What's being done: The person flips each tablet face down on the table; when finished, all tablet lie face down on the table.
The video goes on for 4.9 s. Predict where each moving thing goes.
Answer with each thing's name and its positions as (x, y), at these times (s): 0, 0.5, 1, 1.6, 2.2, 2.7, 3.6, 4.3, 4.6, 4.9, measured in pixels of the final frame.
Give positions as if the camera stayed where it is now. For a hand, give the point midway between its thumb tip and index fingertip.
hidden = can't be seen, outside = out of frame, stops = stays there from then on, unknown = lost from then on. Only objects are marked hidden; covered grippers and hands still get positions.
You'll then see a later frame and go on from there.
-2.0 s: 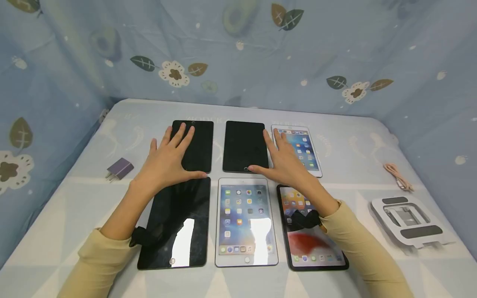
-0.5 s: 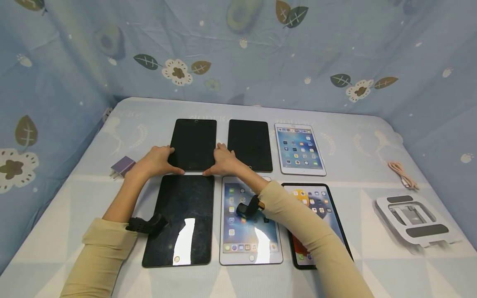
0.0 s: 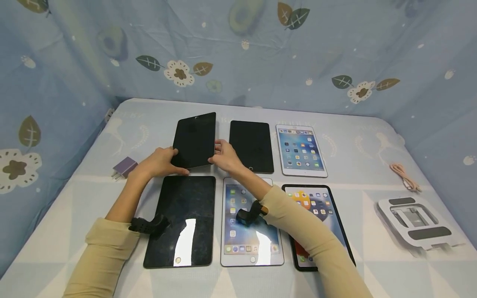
small gray tablet with black screen: (195, 142) (208, 136) (219, 133) (223, 129) (218, 129) (210, 128) (196, 131) (194, 138) stops
left hand: (180, 161) (198, 160) (210, 157) (216, 157) (216, 150) (207, 132) (181, 140) (173, 151) (172, 154) (174, 161)
right hand: (210, 150) (221, 140) (227, 135) (226, 131) (215, 130) (206, 132) (197, 153) (196, 159) stops

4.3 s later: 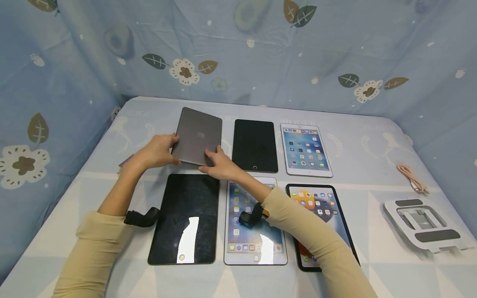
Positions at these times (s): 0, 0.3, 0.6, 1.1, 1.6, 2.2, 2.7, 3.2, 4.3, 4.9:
small gray tablet with black screen: (255, 146) (255, 146) (255, 146) (255, 146) (255, 146) (255, 146) (255, 146) (255, 146) (254, 143) (262, 137)
left hand: (178, 150) (177, 152) (178, 159) (180, 163) (182, 161) (184, 161) (214, 156) (236, 160) (235, 164) (251, 165)
right hand: (200, 158) (199, 160) (200, 161) (201, 161) (202, 162) (202, 161) (220, 150) (254, 152) (272, 154) (279, 139)

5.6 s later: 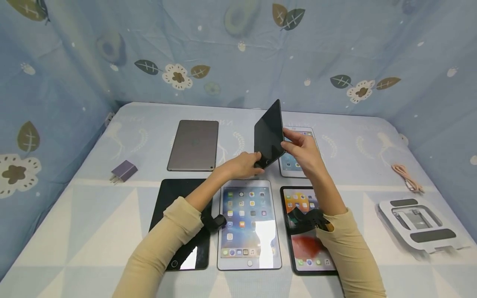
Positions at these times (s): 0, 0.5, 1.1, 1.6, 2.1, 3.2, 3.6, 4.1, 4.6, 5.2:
small gray tablet with black screen: (269, 135) (272, 134) (277, 133) (272, 133) (262, 134) (248, 148) stops
left hand: (261, 163) (267, 168) (271, 168) (273, 142) (262, 137) (234, 169) (234, 167) (246, 170) (283, 173) (286, 174)
right hand: (280, 135) (283, 134) (285, 133) (279, 132) (264, 145) (254, 163) (256, 158) (264, 155) (299, 155) (316, 162)

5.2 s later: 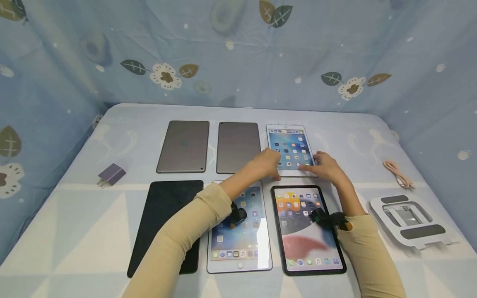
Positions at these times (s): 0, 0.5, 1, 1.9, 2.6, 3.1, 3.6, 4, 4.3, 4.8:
small white and gold tablet: (291, 149) (292, 147) (299, 142) (309, 139) (311, 138) (310, 138) (305, 138) (301, 138) (294, 138) (287, 141)
left hand: (277, 174) (278, 171) (284, 173) (297, 173) (303, 174) (313, 159) (315, 142) (308, 139) (297, 143) (282, 154)
right hand: (307, 160) (310, 152) (319, 143) (327, 137) (328, 136) (325, 135) (315, 136) (307, 140) (299, 149) (291, 157)

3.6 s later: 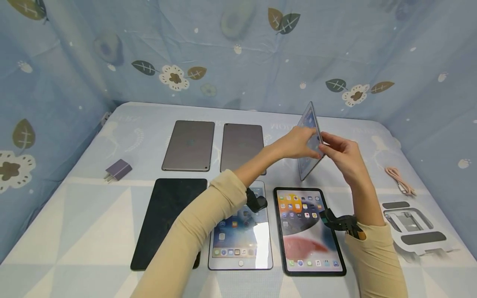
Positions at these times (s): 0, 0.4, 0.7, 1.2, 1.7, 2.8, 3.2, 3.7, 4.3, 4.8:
small white and gold tablet: (309, 141) (305, 140) (299, 140) (292, 143) (293, 147) (295, 152) stops
left hand: (318, 145) (312, 141) (301, 145) (286, 156) (283, 163) (278, 174) (247, 164) (180, 176) (160, 188) (157, 201)
right hand: (319, 138) (311, 142) (303, 152) (295, 159) (298, 164) (298, 166) (272, 163) (218, 178) (196, 184) (197, 191)

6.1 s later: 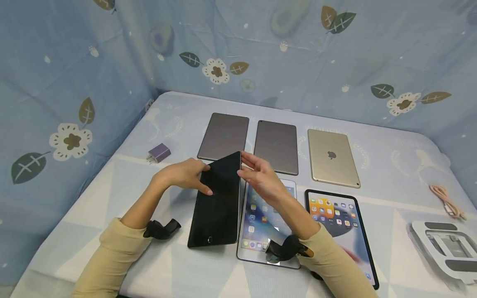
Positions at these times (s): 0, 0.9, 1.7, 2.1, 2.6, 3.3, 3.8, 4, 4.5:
large gray tablet with black screen: (218, 202) (236, 197) (226, 195) (218, 195) (208, 199) (212, 204) stops
left hand: (209, 181) (236, 188) (230, 167) (215, 171) (191, 179) (198, 193) (215, 197) (222, 198) (236, 198)
right hand: (238, 162) (249, 157) (234, 169) (228, 191) (225, 197) (228, 202) (228, 202) (227, 202) (245, 194)

